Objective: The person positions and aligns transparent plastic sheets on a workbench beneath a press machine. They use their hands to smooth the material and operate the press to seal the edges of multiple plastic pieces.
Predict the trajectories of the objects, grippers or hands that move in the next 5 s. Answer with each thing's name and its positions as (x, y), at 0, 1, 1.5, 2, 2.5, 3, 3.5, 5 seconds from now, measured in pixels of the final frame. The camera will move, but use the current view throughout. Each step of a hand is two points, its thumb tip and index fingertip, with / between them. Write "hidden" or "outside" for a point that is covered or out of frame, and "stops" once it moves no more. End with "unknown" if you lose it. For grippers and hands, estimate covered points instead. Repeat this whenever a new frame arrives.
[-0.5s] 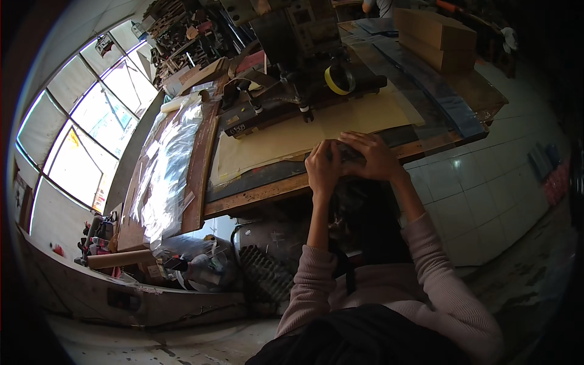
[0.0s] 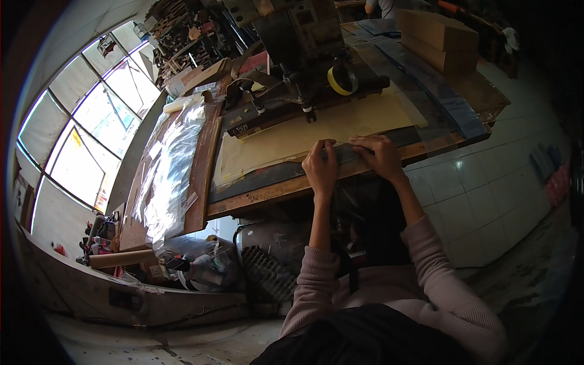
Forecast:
transparent plastic sheet: (347, 175) (353, 182) (361, 236) (371, 245) (349, 242) (335, 236) (334, 186) (344, 176)
left hand: (327, 143)/(329, 141) (343, 151)/(342, 144) (325, 222)/(349, 196) (390, 238)/(382, 210) (267, 223)/(257, 236) (262, 218)/(260, 224) (312, 192)/(308, 198) (334, 146)/(333, 138)
right hand: (353, 149)/(351, 141) (366, 198)/(375, 180) (390, 248)/(377, 234) (396, 245)/(387, 230) (443, 264)/(434, 235) (508, 175)/(504, 172) (331, 146)/(343, 116) (340, 151)/(348, 132)

